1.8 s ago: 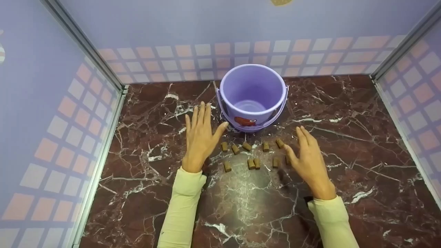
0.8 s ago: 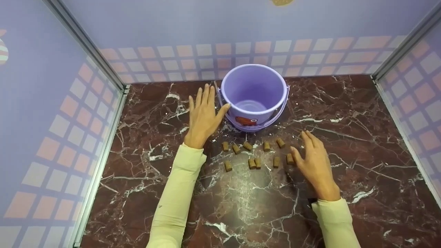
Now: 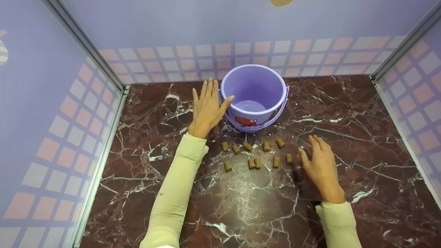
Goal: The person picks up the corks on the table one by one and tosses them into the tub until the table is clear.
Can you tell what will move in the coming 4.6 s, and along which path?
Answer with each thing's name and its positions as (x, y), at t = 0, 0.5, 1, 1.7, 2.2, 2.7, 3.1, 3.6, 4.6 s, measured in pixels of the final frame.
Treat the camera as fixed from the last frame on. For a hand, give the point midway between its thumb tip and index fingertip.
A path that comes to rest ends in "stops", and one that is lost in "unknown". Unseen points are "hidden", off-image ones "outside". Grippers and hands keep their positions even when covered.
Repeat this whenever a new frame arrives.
right hand: (303, 140) (305, 142) (308, 146) (301, 149) (293, 149) (291, 152) (289, 155) stops

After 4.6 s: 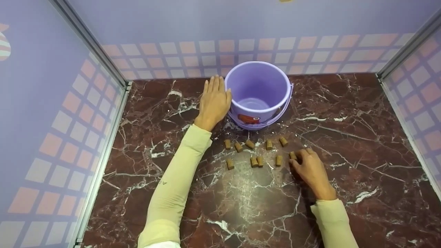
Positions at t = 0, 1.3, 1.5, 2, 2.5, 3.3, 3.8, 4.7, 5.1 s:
small brown cork: (293, 156) (293, 152) (293, 150) (295, 146) (296, 142) (296, 133) (296, 128) (294, 119) (291, 114)
right hand: (291, 156) (293, 151) (293, 149) (294, 146) (295, 141) (295, 132) (295, 127) (294, 118) (291, 113)

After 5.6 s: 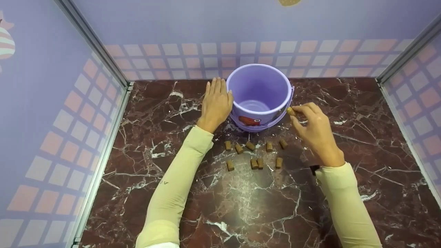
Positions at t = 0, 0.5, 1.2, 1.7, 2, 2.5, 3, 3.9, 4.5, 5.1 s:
small brown cork: (291, 112) (287, 105) (283, 100) (280, 97) (278, 96) (273, 94) (271, 95) (267, 95) stops
right hand: (289, 110) (286, 104) (282, 99) (278, 97) (276, 95) (272, 94) (269, 95) (265, 95) stops

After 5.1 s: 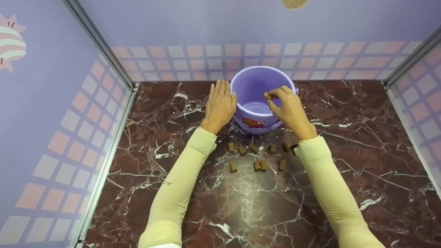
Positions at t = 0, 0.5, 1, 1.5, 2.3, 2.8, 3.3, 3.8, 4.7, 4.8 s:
right hand: (266, 96) (264, 95) (263, 95) (264, 95) (265, 95) (267, 94) (269, 95) (273, 97) (281, 102) (282, 103)

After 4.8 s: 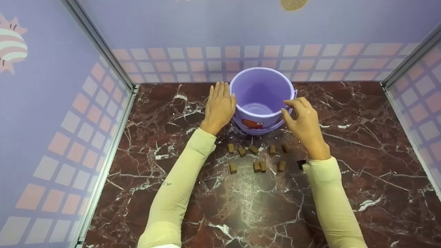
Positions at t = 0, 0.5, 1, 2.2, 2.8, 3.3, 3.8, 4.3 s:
right hand: (281, 104) (284, 108) (287, 111) (291, 122) (291, 127) (292, 129) stops

